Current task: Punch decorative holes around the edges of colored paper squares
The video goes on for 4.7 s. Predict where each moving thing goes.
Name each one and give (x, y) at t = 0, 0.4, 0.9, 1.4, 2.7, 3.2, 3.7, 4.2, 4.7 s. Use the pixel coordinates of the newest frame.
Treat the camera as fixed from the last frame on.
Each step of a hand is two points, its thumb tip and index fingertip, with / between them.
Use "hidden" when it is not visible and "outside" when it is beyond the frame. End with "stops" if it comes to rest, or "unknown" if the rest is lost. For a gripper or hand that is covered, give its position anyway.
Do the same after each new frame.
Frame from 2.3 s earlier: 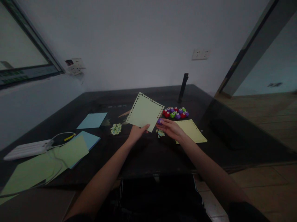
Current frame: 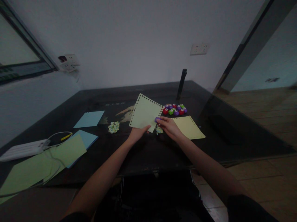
left hand: (150, 126)/(149, 125) (150, 126)/(149, 125) (150, 126)/(149, 126) (150, 126)/(149, 124) (150, 127)/(150, 126) (151, 127)/(151, 125) (152, 127)/(152, 125) (153, 127)/(154, 129) (152, 126)/(153, 127)

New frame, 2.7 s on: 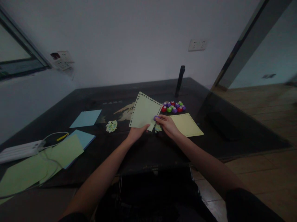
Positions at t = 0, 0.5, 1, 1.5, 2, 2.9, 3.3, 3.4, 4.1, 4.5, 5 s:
light green paper square with punched edges: (145, 112) (145, 111) (143, 112) (144, 112) (143, 112) (138, 109) stops
small purple craft punch: (156, 118) (157, 118) (157, 118) (156, 119) (155, 118) (159, 116) (161, 116) (162, 117) (166, 115) (163, 122) (162, 124)
right hand: (155, 118)/(156, 118) (155, 118)/(156, 117) (155, 118)/(156, 117) (155, 118)/(156, 118) (154, 118)/(154, 116) (161, 111)/(157, 116) (163, 110)/(158, 119) (163, 110)/(158, 119) (165, 108)/(164, 117) (159, 117)/(165, 124) (158, 118)/(163, 127)

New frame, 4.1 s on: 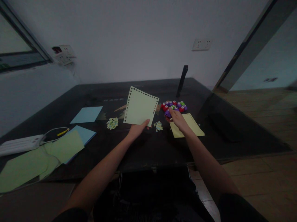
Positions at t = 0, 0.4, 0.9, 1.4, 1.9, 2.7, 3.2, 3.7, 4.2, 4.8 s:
light green paper square with punched edges: (141, 107) (141, 107) (141, 108) (141, 107) (141, 107) (141, 107) (141, 107) (141, 107) (142, 109) (154, 114)
small purple craft punch: (168, 115) (165, 121) (163, 123) (163, 122) (167, 120) (164, 119) (165, 120) (161, 120) (177, 104) (191, 104)
left hand: (150, 120)/(150, 123) (150, 120)/(149, 125) (150, 121)/(149, 126) (150, 121)/(149, 125) (150, 120)/(150, 125) (150, 120)/(149, 125) (150, 120)/(150, 125) (150, 120)/(149, 126) (148, 121)/(147, 121) (152, 125)/(150, 125)
right hand: (167, 107)/(166, 116) (161, 116)/(166, 123) (160, 116)/(165, 126) (161, 115)/(163, 125) (165, 114)/(167, 124) (162, 113)/(164, 122) (163, 115)/(166, 122) (160, 114)/(161, 122) (179, 102)/(176, 101) (189, 105)/(190, 103)

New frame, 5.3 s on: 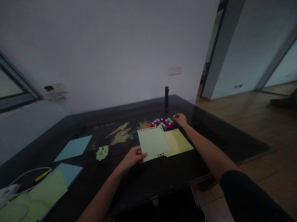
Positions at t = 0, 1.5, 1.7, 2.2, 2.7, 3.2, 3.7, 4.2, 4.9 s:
light green paper square with punched edges: (154, 143) (162, 148) (167, 142) (174, 141) stops
small purple craft punch: (175, 117) (167, 121) hidden hidden hidden hidden hidden hidden hidden
left hand: (149, 155)/(149, 151) (154, 159)/(156, 152) (161, 154)/(161, 147) (161, 149)/(158, 140) (166, 153)/(164, 143) (169, 158)/(166, 146) (166, 145)/(163, 136) (165, 147)/(163, 138) (146, 178)/(144, 180)
right hand: (173, 119)/(174, 116) (167, 123)/(167, 123) (176, 130)/(175, 130) (181, 137)/(180, 129) (181, 136)/(181, 128) (181, 136)/(181, 129) (184, 135)/(182, 131) (184, 135)/(182, 132) (148, 176)/(153, 178)

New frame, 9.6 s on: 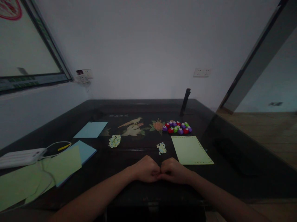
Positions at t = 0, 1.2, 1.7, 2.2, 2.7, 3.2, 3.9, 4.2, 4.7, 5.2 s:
right hand: (158, 179)/(164, 180) (157, 177)/(163, 179) (157, 177)/(163, 179) (158, 176)/(163, 178) (239, 162)/(240, 157) (237, 162)/(239, 156) (231, 162)/(245, 156) (231, 163)/(244, 156) (231, 163)/(243, 155) (231, 162)/(242, 155)

